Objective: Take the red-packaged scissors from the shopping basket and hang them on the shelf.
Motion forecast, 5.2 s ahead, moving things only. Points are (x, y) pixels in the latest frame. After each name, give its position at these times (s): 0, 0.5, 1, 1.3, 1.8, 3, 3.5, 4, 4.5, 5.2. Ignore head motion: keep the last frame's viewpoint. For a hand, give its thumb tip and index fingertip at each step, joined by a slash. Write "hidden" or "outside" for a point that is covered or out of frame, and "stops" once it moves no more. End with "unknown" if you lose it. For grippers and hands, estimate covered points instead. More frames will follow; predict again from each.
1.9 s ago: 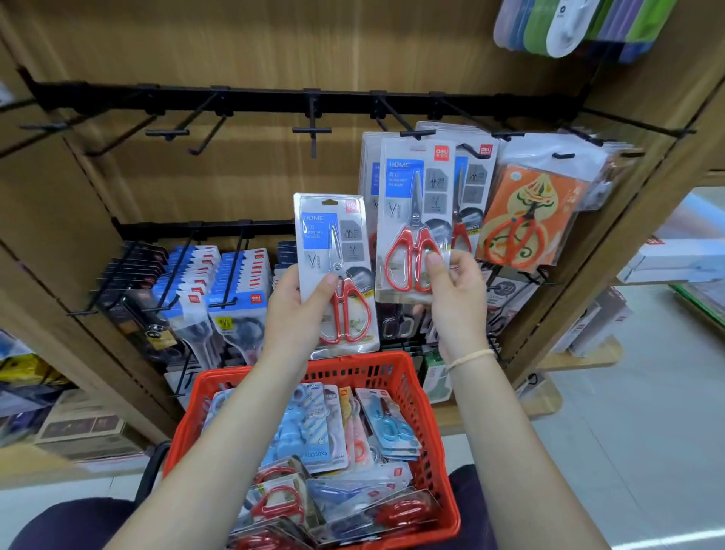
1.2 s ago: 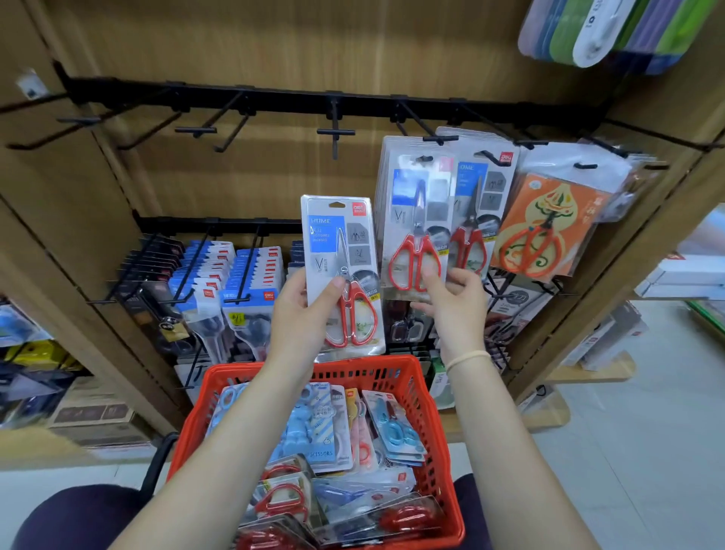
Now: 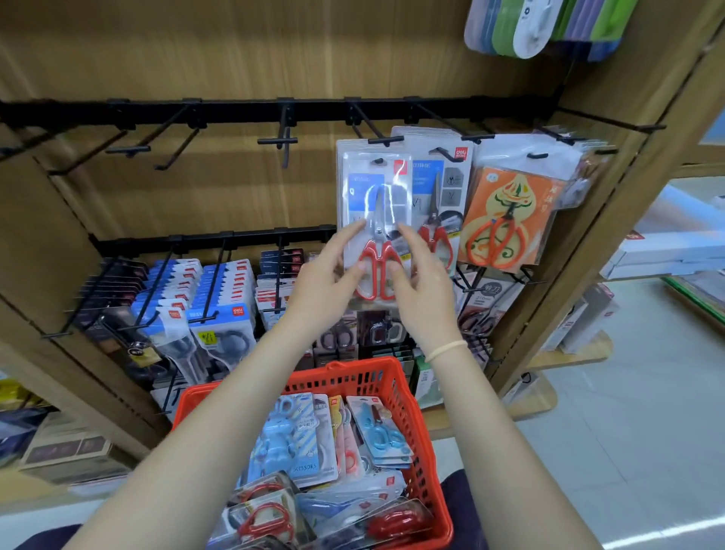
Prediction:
red-handled scissors pack: (377, 229) (371, 210) (379, 217) (379, 217) (379, 217) (379, 217) (379, 217) (379, 217) (379, 217) hidden
red-handled scissors pack: hidden hidden hidden hidden hidden (216, 526) (235, 449) (266, 387) (358, 329) (379, 233)
red-handled scissors pack: hidden hidden hidden hidden outside outside outside (162, 437) (300, 326) (266, 282)
left hand: (364, 261)/(365, 216) (344, 276)/(340, 247) (193, 526)/(178, 494) (186, 535)/(170, 492) (195, 546)/(173, 488) (135, 546)/(134, 515) (163, 505)/(162, 471) (233, 393)/(227, 370) (353, 344)/(337, 306) (307, 294)/(287, 268)
right hand: (394, 258)/(401, 220) (381, 266)/(385, 243) (225, 530)/(232, 503) outside/(233, 543) (237, 548)/(248, 509) (240, 495)/(243, 488) (292, 424)/(289, 432) (296, 399)/(301, 396) (368, 336)/(370, 335) (396, 244)/(412, 232)

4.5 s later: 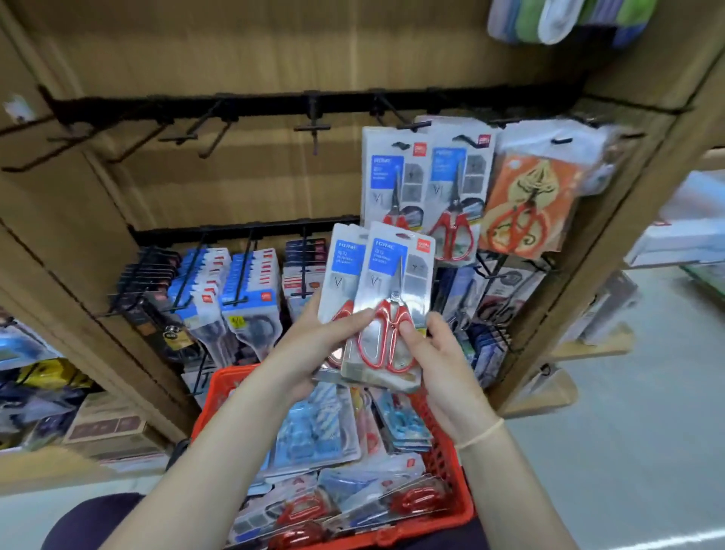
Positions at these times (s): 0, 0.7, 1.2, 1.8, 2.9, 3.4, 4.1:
red-handled scissors pack: (389, 304) (406, 216) (404, 197) (404, 197) hidden hidden hidden
red-handled scissors pack: (343, 289) (312, 250) (333, 248) (366, 255) (401, 186) (401, 186) hidden
black-handled scissors pack: hidden hidden hidden (321, 259) (343, 253) (389, 247) (406, 214)
red-handled scissors pack: hidden hidden hidden hidden (300, 232) (336, 249) (331, 251)
left hand: (382, 319)/(365, 287) (338, 273)/(319, 249) (356, 272)/(335, 250) (356, 275)/(340, 254) (354, 273)/(332, 250) (355, 260)/(348, 245) (322, 256)/(319, 241)
right hand: (397, 312)/(397, 314) (422, 227)/(436, 217) (414, 263)/(416, 268) (394, 273)/(390, 284) (416, 273)/(425, 268) (406, 273)/(411, 280) (424, 243)/(429, 245)

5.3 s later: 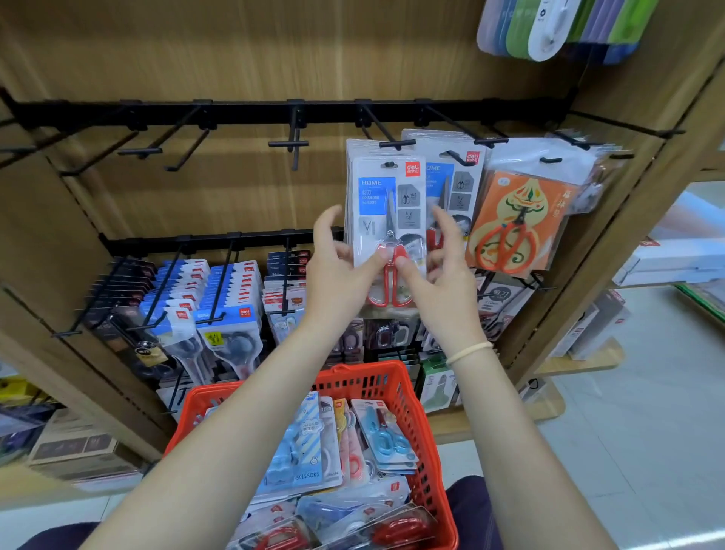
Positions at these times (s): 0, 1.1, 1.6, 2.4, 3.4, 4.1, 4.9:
red-handled scissors pack: (390, 232) (389, 208) (389, 208) (389, 208) (389, 208) hidden hidden
red-handled scissors pack: hidden hidden outside (207, 464) (338, 323) (395, 234) (394, 159)
red-handled scissors pack: hidden hidden hidden hidden (292, 308) (333, 257) (366, 247)
left hand: (386, 247)/(349, 211) (249, 426)/(245, 407) outside/(180, 497) (223, 524)/(190, 474) (290, 343)/(292, 338) (336, 280)/(333, 270) (361, 272)/(363, 269)
right hand: (402, 254)/(430, 208) (309, 385)/(308, 386) outside/(263, 525) (274, 457)/(277, 450) (367, 348)/(372, 369) (410, 263)/(419, 289) (407, 278)/(389, 287)

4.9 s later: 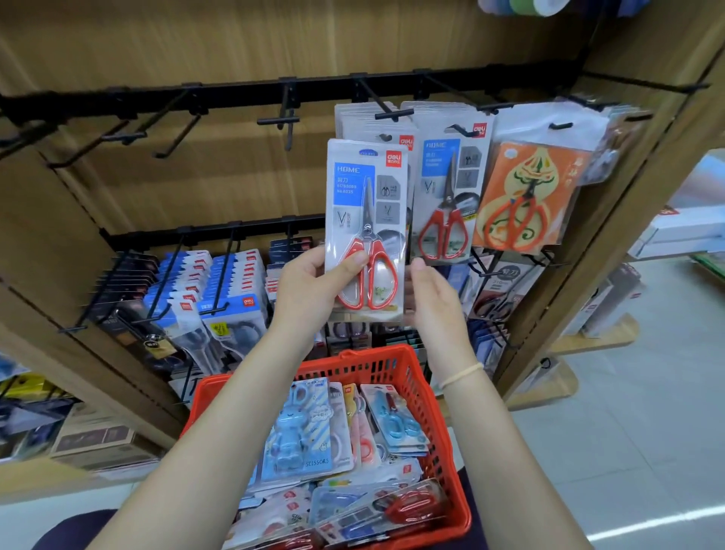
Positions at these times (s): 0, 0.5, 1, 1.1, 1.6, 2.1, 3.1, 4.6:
red-handled scissors pack: (367, 229) (389, 214) (393, 216) (396, 216) (386, 210) (379, 193) (386, 186) (386, 186)
red-handled scissors pack: (382, 513) (382, 513) (382, 513) (382, 513) (382, 513) (382, 513) (366, 513) (357, 409)
left hand: (362, 254)/(363, 251) (386, 237)/(386, 250) (393, 237)/(392, 253) (397, 238)/(394, 253) (373, 237)/(353, 179) (370, 234)/(355, 187) (331, 498)/(322, 463) (309, 407)/(315, 388)
right hand: (409, 258)/(392, 269) (407, 246)/(407, 274) (412, 243)/(414, 273) (417, 243)/(416, 272) (408, 241)/(418, 192) (392, 240)/(399, 197) (389, 517)/(390, 479) (375, 424)/(362, 430)

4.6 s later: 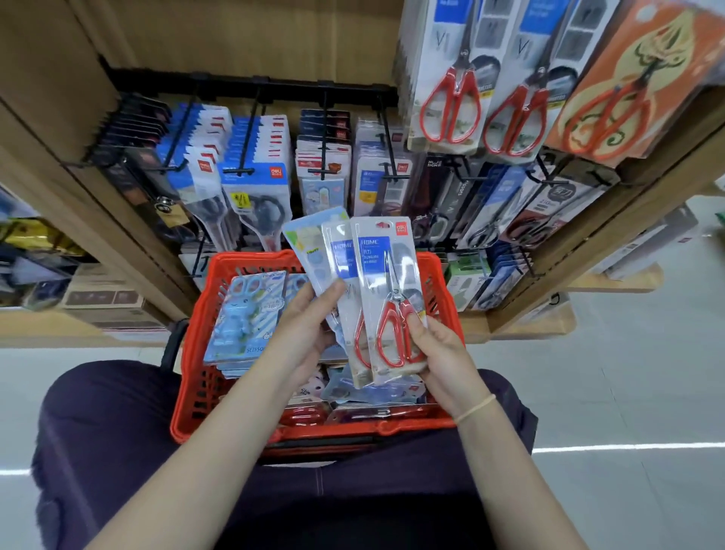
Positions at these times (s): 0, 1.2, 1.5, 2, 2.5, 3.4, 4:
red-handled scissors pack: (392, 297) (440, 155) (510, 80) (501, 48) (501, 17) hidden hidden
red-handled scissors pack: (347, 301) (357, 182) (369, 142) (370, 124) (403, 120) (481, 69) (469, 71)
pale blue children's scissors pack: (312, 249) (332, 132) (307, 74) (302, 55) (336, 65) (363, 132) (362, 138)
left hand: (343, 286)/(345, 273) (391, 196)/(392, 183) (392, 154)/(377, 135) (392, 132)/(374, 111) (429, 122)/(407, 110) (382, 108)/(384, 99) (375, 134)/(361, 113)
right hand: (407, 315)/(388, 321) (446, 185)/(439, 189) (508, 127)/(502, 147) (504, 82)/(499, 95) (440, 131)/(446, 160) (506, 79)/(501, 91) (404, 188)/(404, 181)

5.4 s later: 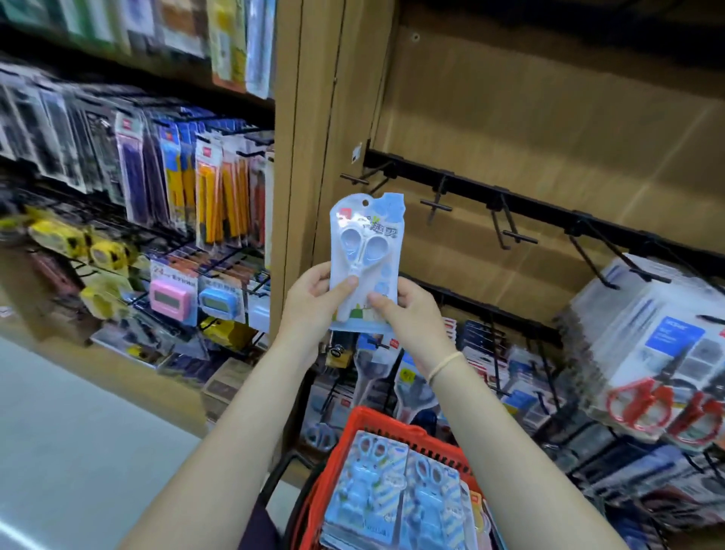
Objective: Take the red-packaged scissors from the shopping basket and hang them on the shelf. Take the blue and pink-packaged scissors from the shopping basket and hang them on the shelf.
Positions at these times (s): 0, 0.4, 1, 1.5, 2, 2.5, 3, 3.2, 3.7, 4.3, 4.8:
blue bunny scissors packs: (434, 505) (434, 505) (434, 505) (434, 505) (434, 505) (439, 522) (445, 510) (452, 510) (442, 525) (500, 460) (587, 382)
blue bunny scissors packs: (368, 485) (368, 485) (368, 485) (368, 485) (368, 485) (368, 485) (380, 489) (386, 509) (383, 511) (421, 434) (494, 354)
left hand: (355, 276)/(351, 267) (344, 268)/(340, 260) (346, 268)/(330, 230) (347, 297)/(337, 264) (372, 506)/(337, 460) (376, 510)/(347, 480) (386, 501)/(365, 453) (392, 510)/(368, 468) (399, 512)/(362, 470) (448, 464)/(426, 430) (550, 368)/(497, 321)
right hand: (372, 295)/(367, 284) (365, 280)/(359, 282) (366, 281)/(382, 240) (377, 291)/(389, 261) (426, 497)/(448, 491) (432, 504)/(473, 497) (459, 501)/(465, 493) (466, 513)/(463, 500) (455, 518)/(460, 511) (513, 458)/(513, 458) (613, 374)/(607, 357)

